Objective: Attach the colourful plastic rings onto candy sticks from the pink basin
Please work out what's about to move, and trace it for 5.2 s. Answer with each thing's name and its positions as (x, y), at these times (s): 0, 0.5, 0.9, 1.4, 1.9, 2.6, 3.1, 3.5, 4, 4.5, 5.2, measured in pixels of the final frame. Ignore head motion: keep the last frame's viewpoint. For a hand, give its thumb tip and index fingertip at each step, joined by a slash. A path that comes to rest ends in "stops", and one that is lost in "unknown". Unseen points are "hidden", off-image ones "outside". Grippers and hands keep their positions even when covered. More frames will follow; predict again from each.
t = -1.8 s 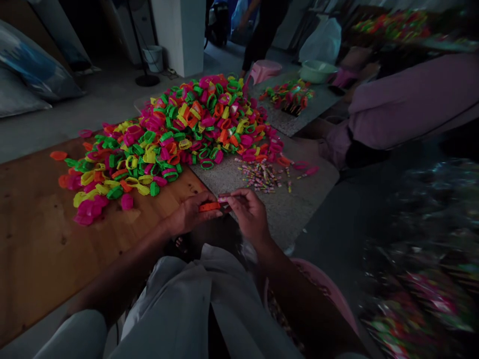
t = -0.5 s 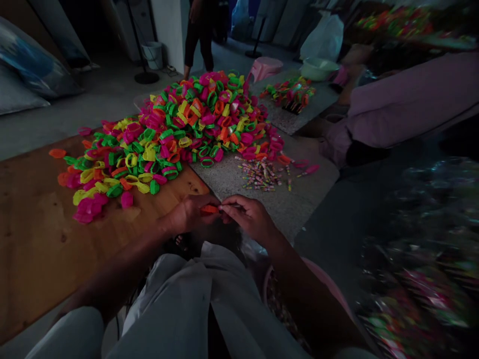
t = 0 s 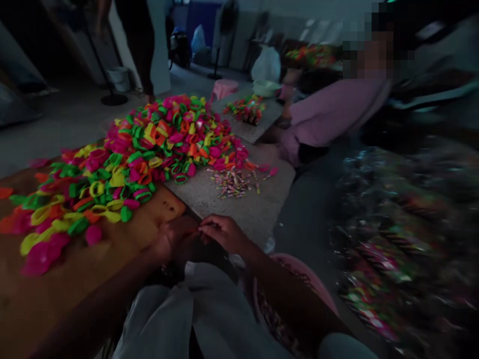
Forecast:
orange plastic ring: (196, 233) (275, 178) (261, 174) stops
green plastic ring: hidden hidden hidden (181, 178) (176, 195) (185, 202) (180, 214) (178, 210) (175, 217) (176, 217) (180, 219)
wrapped candy stick: hidden hidden hidden hidden (224, 196) (186, 209) (182, 213) (180, 214) (177, 215) (180, 219) (183, 221)
left hand: (200, 233)/(201, 235) (177, 194)/(178, 190) (185, 181)/(186, 176) (182, 183)/(183, 182) (163, 195)/(171, 203) (170, 205)/(177, 200) (171, 206)/(170, 211) (175, 218)/(175, 215) (175, 226)/(172, 223) (176, 228)/(174, 227) (175, 231)/(178, 220)
right hand: (200, 230)/(199, 232) (280, 183)/(276, 181) (246, 193)/(242, 190) (241, 197)/(237, 196) (222, 200)/(221, 199) (183, 211)/(186, 209) (179, 218)/(180, 215) (178, 221)/(178, 218) (176, 216)/(173, 213) (179, 220)/(170, 219) (180, 224)/(173, 224)

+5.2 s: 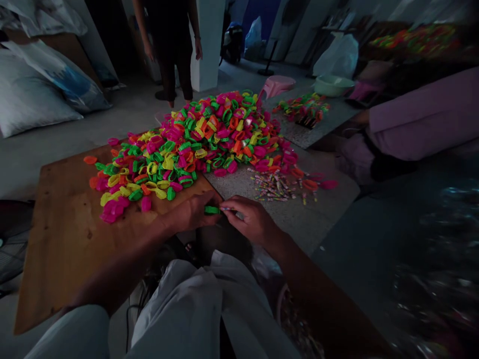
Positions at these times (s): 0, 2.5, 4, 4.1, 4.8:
green plastic ring: (212, 210) (323, 175) stops
left hand: (216, 217)/(220, 208) (173, 193)/(174, 186) (207, 212)/(208, 200) (206, 214)/(207, 204) (212, 217)/(213, 209)
right hand: (224, 211)/(216, 210) (278, 201)/(272, 196) (212, 209)/(207, 198) (212, 211)/(204, 201) (211, 205)/(212, 200)

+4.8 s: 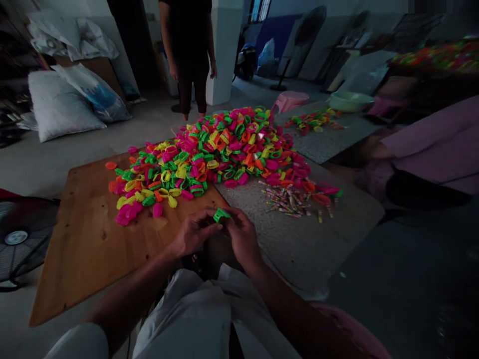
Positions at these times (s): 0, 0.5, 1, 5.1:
green plastic ring: (221, 215) (215, 209) (217, 214) (341, 198)
left hand: (223, 227)/(224, 219) (217, 214)/(217, 216) (217, 219)/(216, 220) (194, 189)/(196, 185)
right hand: (222, 215)/(222, 211) (230, 212)/(227, 203) (226, 209)/(223, 209) (278, 212)/(274, 205)

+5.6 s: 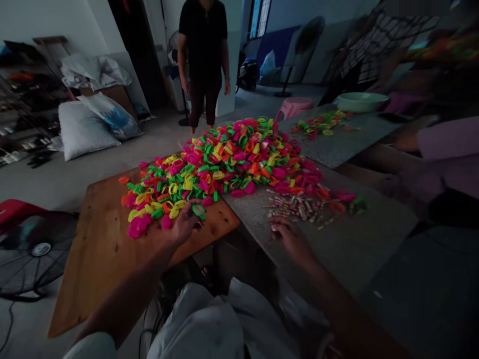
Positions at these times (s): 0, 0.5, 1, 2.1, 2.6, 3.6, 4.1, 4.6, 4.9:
green plastic ring: (198, 210) (212, 222) (214, 226) (209, 230) (209, 233) (229, 239) (363, 215) (341, 208) (341, 208)
wrapped candy stick: (273, 231) (227, 226) (221, 231) (221, 232) (223, 236) (233, 241) hidden hidden hidden
pink plastic ring: hidden hidden hidden hidden hidden hidden (196, 208) (193, 214) (189, 217)
left hand: (203, 217)/(201, 203) (216, 220)/(215, 214) (218, 228)/(223, 216) (217, 235)/(220, 229) (223, 243)/(223, 231) (230, 244)/(228, 236) (189, 215)/(192, 205) (193, 213)/(191, 212) (193, 219)/(194, 209)
right hand: (273, 224)/(268, 222) (225, 231)/(223, 227) (219, 233)/(217, 231) (224, 235)/(219, 233) (228, 239)/(219, 238) (236, 244)/(230, 240) (367, 218)/(355, 223) (272, 219)/(271, 216) (274, 217)/(271, 211)

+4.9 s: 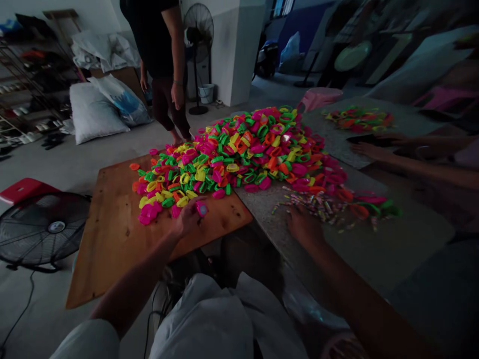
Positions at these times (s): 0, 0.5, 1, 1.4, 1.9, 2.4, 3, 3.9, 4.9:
pink plastic ring: (201, 208) (208, 216) (224, 220) (229, 219) (228, 221) (228, 230) (225, 234) (226, 235) (343, 227)
wrapped candy stick: hidden (286, 204) (231, 226) (238, 221) (237, 221) (237, 226) (238, 230) (239, 234) hidden
left hand: (206, 211)/(206, 200) (212, 215)/(212, 205) (225, 215)/(230, 212) (228, 217)/(230, 219) (227, 225)/(227, 220) (230, 234)/(232, 232) (231, 239)/(230, 237) (237, 243)/(237, 240) unknown
right hand: (289, 214)/(286, 208) (282, 207)/(281, 204) (228, 230)/(228, 221) (233, 224)/(233, 216) (232, 225)/(230, 218) (236, 227)/(234, 224) (235, 230)/(231, 229) (239, 236)/(238, 235) unknown

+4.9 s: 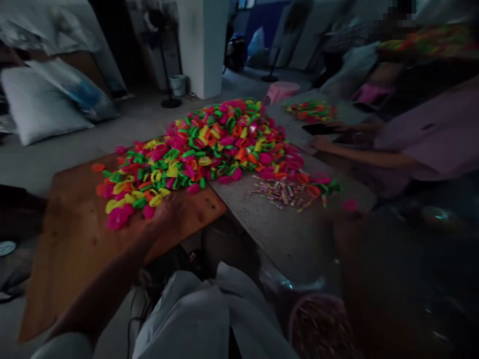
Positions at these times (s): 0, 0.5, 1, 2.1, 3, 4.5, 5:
pink plastic ring: (298, 206) (339, 197) stops
pink plastic ring: hidden (196, 193) (183, 210) (202, 217) (203, 223) (215, 239) (233, 226)
wrapped candy stick: hidden hidden (237, 198) (215, 213) (213, 225) (226, 239) (246, 227)

